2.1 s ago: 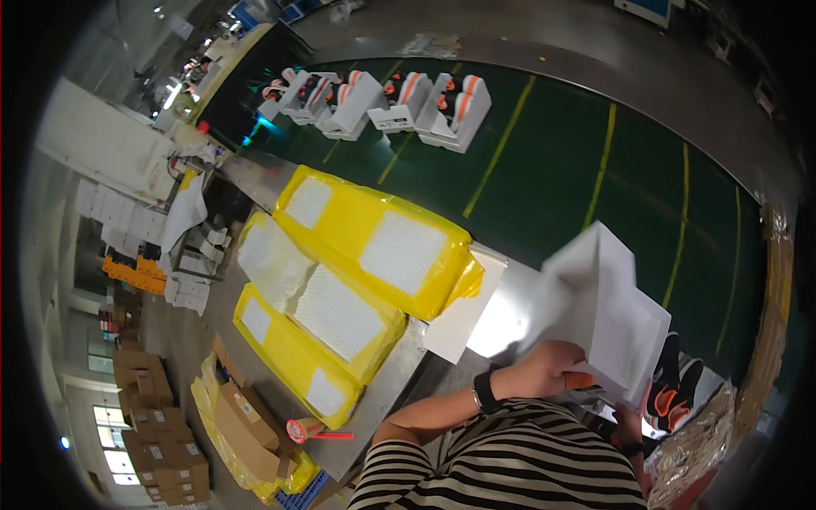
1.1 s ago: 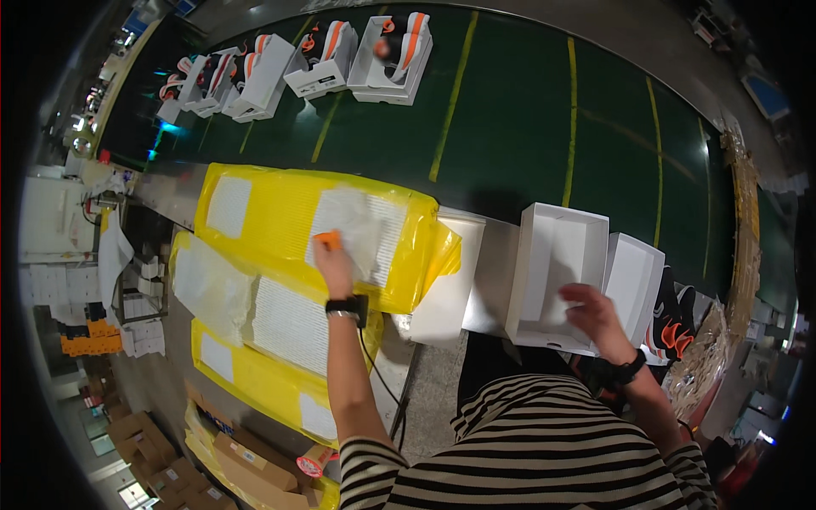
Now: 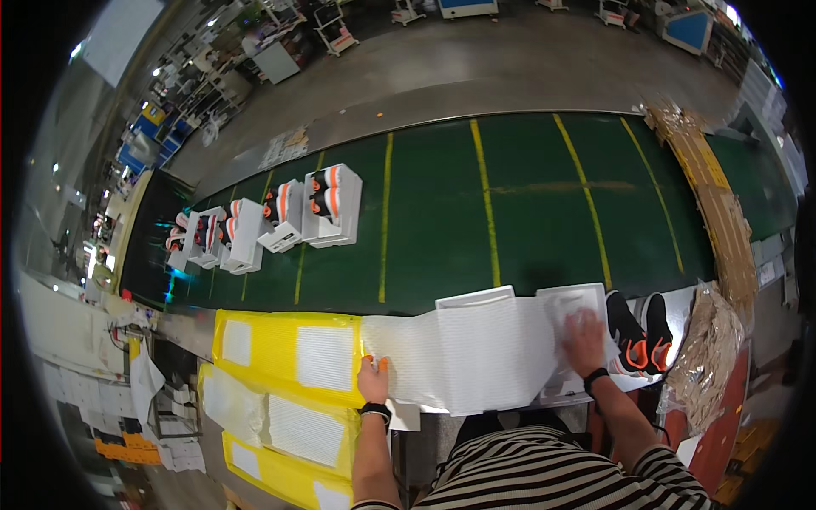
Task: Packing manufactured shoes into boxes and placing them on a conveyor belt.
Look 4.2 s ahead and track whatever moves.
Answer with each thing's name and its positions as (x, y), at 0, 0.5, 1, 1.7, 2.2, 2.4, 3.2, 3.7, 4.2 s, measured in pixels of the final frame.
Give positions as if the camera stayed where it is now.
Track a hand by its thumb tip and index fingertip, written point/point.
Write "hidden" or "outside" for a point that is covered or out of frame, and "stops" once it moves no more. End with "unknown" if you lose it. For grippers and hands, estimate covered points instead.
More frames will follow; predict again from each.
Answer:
white shoe box: (482, 348) (482, 348) (482, 348) (482, 348) (482, 348) (482, 348) (482, 348) (482, 348) (441, 362)
white tissue paper sheet: (472, 357) (471, 359) (463, 360) (464, 347) (494, 348) (491, 347) (500, 346) (456, 351) (445, 371)
black and orange sneaker: (657, 331) (652, 336) (627, 314) (440, 367) hidden hidden hidden hidden hidden
black and orange sneaker: (626, 331) (626, 331) (626, 331) (626, 331) (616, 334) (620, 332) (459, 335) hidden hidden
left hand: (386, 359)/(371, 360) (368, 370)/(355, 369) (359, 373)/(348, 373) (385, 392)/(380, 388) (485, 370)/(479, 328) (467, 368)/(465, 338) (453, 337)/(448, 332) (437, 335)/(428, 327) (427, 336)/(396, 306)
right hand: (571, 345)/(576, 319) (660, 340)/(674, 325) (627, 342)/(642, 320) (453, 386)/(461, 356) (623, 368)/(638, 357) (621, 376)/(632, 365) (508, 392)/(497, 402) (468, 394)/(464, 374) (451, 357)/(442, 339)

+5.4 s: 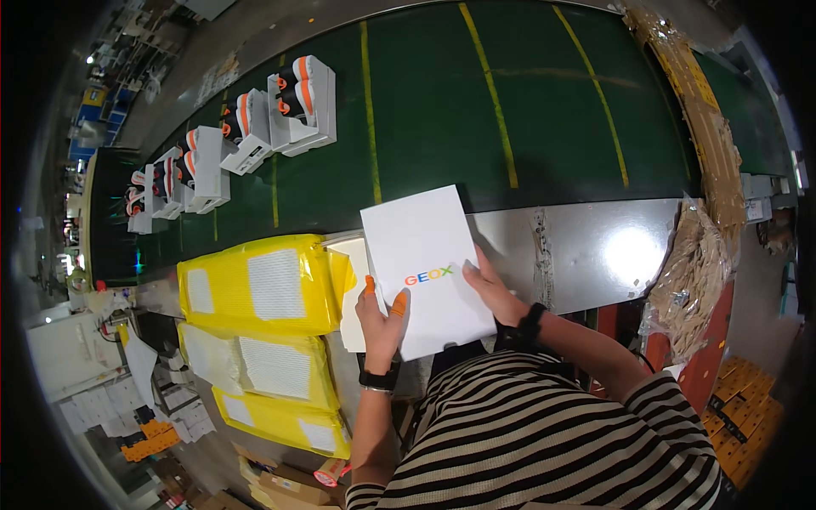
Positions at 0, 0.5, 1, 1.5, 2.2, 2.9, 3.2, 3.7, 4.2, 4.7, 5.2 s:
white shoe box: (430, 287) (428, 270) (697, 157) (736, 87) hidden hidden hidden hidden hidden hidden hidden
white shoe box lid: (425, 268) (426, 257) (712, 143) (740, 83) hidden hidden hidden hidden hidden hidden hidden
white shoe box: (302, 111) (302, 111) (302, 111) (302, 111) (430, 209) (480, 218) (429, 212) (452, 246) stops
white shoe box lid: hidden hidden hidden hidden hidden hidden (519, 223) (526, 234) (525, 246) (532, 227) (532, 227)
white tissue paper sheet: hidden hidden hidden hidden hidden hidden hidden hidden (329, 434) (289, 436) (365, 381)
black and orange sneaker: (293, 73) (293, 73) (293, 73) (293, 73) (441, 154) (658, 200) (657, 242) (654, 257) hidden hidden hidden
black and orange sneaker: (296, 101) (296, 101) (296, 101) (296, 101) (452, 205) (618, 183) (615, 240) (630, 240) stops
left hand: (406, 296)/(376, 280) (394, 276)/(405, 274) (475, 240)/(480, 241) (361, 172)/(342, 150) (476, 264)/(478, 258) (524, 276)/(520, 271) (506, 286)/(497, 282) (466, 309)/(454, 289) (336, 424)/(336, 429) (354, 390)/(353, 383) (335, 418)/(332, 426)
right hand: (470, 267)/(462, 254) (458, 271)/(469, 244) (728, 204)/(710, 189) (616, 148)/(608, 145) (483, 197)/(457, 184) (635, 231)/(644, 219) (610, 277)/(636, 253) (547, 288)/(538, 283) (516, 202)/(509, 192) (388, 393)/(362, 373) (459, 297)/(446, 291)

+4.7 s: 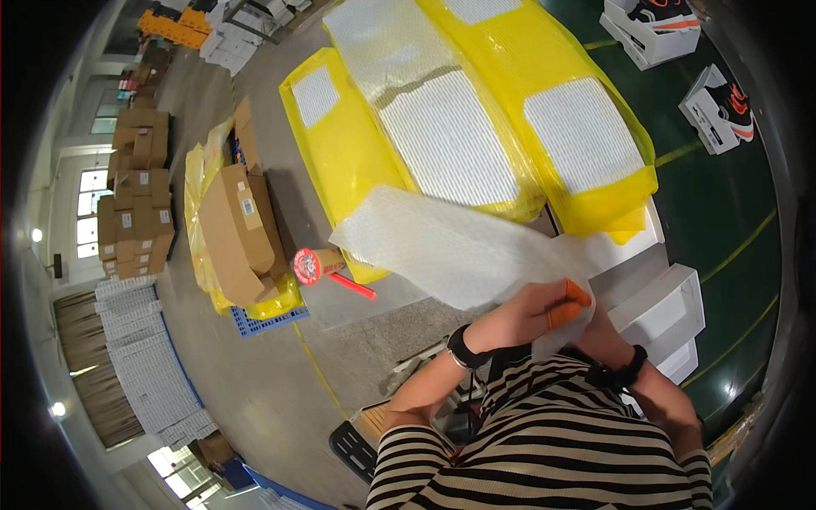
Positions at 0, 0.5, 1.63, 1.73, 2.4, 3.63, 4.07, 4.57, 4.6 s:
white tissue paper sheet: (459, 251) (534, 289) (624, 323) (625, 319) (634, 311) (696, 394) (696, 394) (675, 375) (679, 376)
black and orange sneaker: hidden hidden (640, 463) (640, 466) (647, 318) hidden hidden hidden hidden
black and orange sneaker: (638, 437) (638, 437) (638, 437) (638, 437) (638, 437) (676, 422) (681, 327) (658, 318) (659, 319)
left hand: (557, 307)/(564, 301) (402, 228)/(386, 227) (630, 220)/(617, 213) (626, 218)/(613, 212) (596, 256)/(594, 249) (669, 409)/(684, 410) (680, 333)/(684, 315) (659, 322)/(659, 309) (662, 322)/(662, 310)
right hand: (558, 341)/(556, 291) (628, 345)/(629, 330) (620, 459)/(630, 467) (626, 466)/(633, 473) (628, 322)/(634, 314) (655, 441)/(671, 435) (633, 402)/(621, 391) (641, 381)/(642, 377) (642, 381)/(645, 375)

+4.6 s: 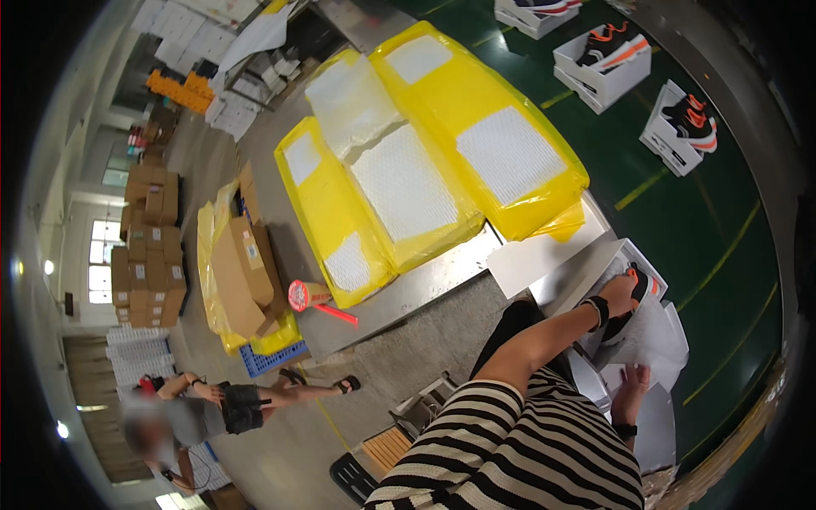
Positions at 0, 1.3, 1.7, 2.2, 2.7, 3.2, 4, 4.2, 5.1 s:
white shoe box: (615, 296) (615, 296) (615, 296) (615, 296) (615, 296) (604, 316) (593, 326) (603, 336) (611, 316)
white shoe box lid: (659, 347) (659, 347) (659, 347) (659, 347) (666, 343) (687, 393) (617, 324) (624, 332) (612, 327)
white tissue paper sheet: (644, 334) (602, 332) (602, 324) (602, 313) (613, 321) (613, 321) hidden hidden hidden
left hand: (634, 299)/(631, 288) (436, 445)/(403, 420) (523, 373)/(513, 354) (545, 374)/(546, 363) (551, 385)/(554, 373) (630, 377)/(631, 342) (593, 319)/(584, 296) (604, 333)/(588, 307) (601, 321)/(571, 302)
right hand: (625, 365)/(628, 359) (589, 343)/(593, 310) (580, 320)/(583, 299) (617, 307)/(625, 290) (626, 341)/(630, 332) (679, 434)/(682, 410) (640, 351)/(633, 344) (632, 347)/(628, 340) (629, 336)/(616, 333)

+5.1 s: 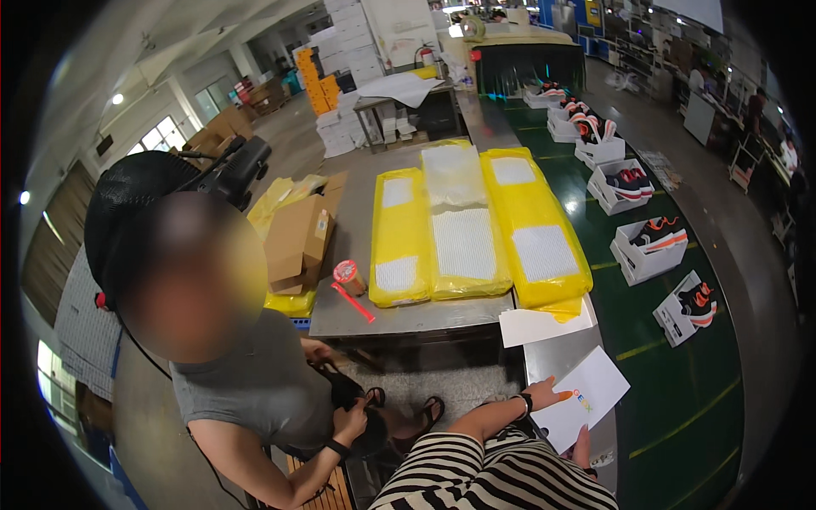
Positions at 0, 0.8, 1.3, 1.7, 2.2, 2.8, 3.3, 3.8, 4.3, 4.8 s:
white shoe box: (578, 404) (624, 405) hidden hidden hidden hidden hidden hidden hidden hidden
white shoe box lid: (579, 397) (654, 404) hidden hidden hidden hidden hidden hidden hidden hidden
white shoe box: (685, 310) (685, 310) (685, 310) (684, 336) (651, 379) (586, 430) (582, 394) (587, 376) (616, 358) (616, 358)
white shoe box lid: hidden hidden hidden (686, 356) (714, 339) (696, 364) (696, 364) (696, 364) (656, 395) (593, 444)
black and orange strap sneaker: (700, 295) (700, 295) (700, 295) (700, 295) (682, 365) (622, 420) (633, 506) outside stops
black and orange strap sneaker: (697, 309) (697, 309) (697, 309) (697, 309) (666, 374) (600, 429) (619, 502) outside stops
left hand: (571, 395)/(548, 382) (612, 370)/(601, 390) (589, 408)/(584, 410) (670, 355)/(688, 338) (622, 399)/(625, 400) (545, 439)/(548, 441) (527, 413)/(529, 414) (525, 391)/(527, 392) (470, 397)/(477, 387) (411, 297)/(410, 289)
right hand: (588, 425)/(576, 425) (627, 429)/(632, 424) unknown

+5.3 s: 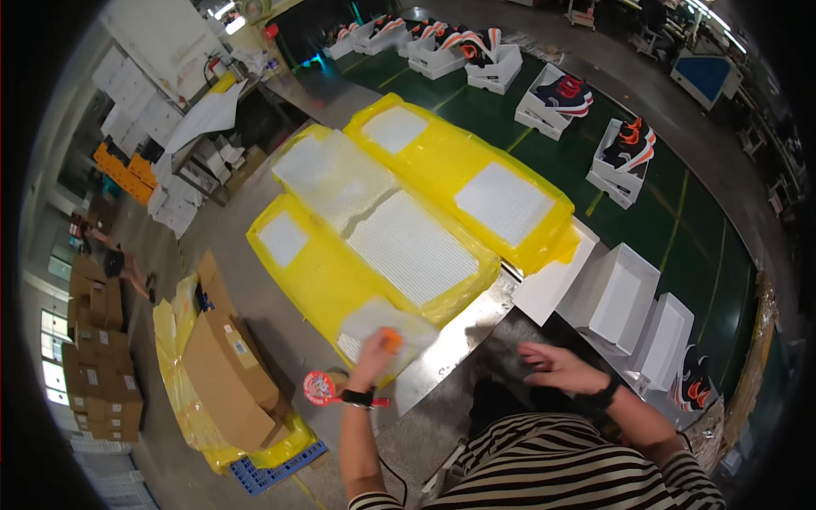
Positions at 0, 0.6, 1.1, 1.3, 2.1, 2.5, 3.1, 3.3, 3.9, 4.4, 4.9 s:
white tissue paper sheet: (386, 334) (464, 357) (596, 305) (616, 304) (590, 299) (625, 306) (632, 292) (638, 292) (673, 272) (614, 288) (642, 278)
black and orange strap sneaker: (700, 382) (700, 382) (700, 382) (700, 382) (694, 343) (577, 304) hidden hidden hidden hidden hidden
black and orange strap sneaker: (687, 380) (687, 380) (687, 380) (687, 380) (687, 380) (687, 380) (687, 380) (684, 370) (658, 297) (602, 273) (601, 275)
left hand: (399, 344)/(399, 339) (374, 344)/(350, 336) (514, 259)/(503, 242) (540, 250)/(528, 234) (522, 254)/(507, 239) (523, 246)/(543, 259) (610, 314)/(607, 306) (618, 318)/(630, 291) (655, 319)/(671, 315) (601, 269)/(596, 259) (600, 277)/(600, 268)
right hand: (527, 382)/(521, 348) (566, 382)/(560, 368) (663, 354)/(661, 348) (668, 348)/(667, 347) (702, 347)/(708, 345) (589, 308)/(593, 305) (648, 337)/(653, 327) (678, 384)/(689, 382) (670, 336)/(674, 332) (602, 307)/(622, 279) (633, 295)/(634, 283)

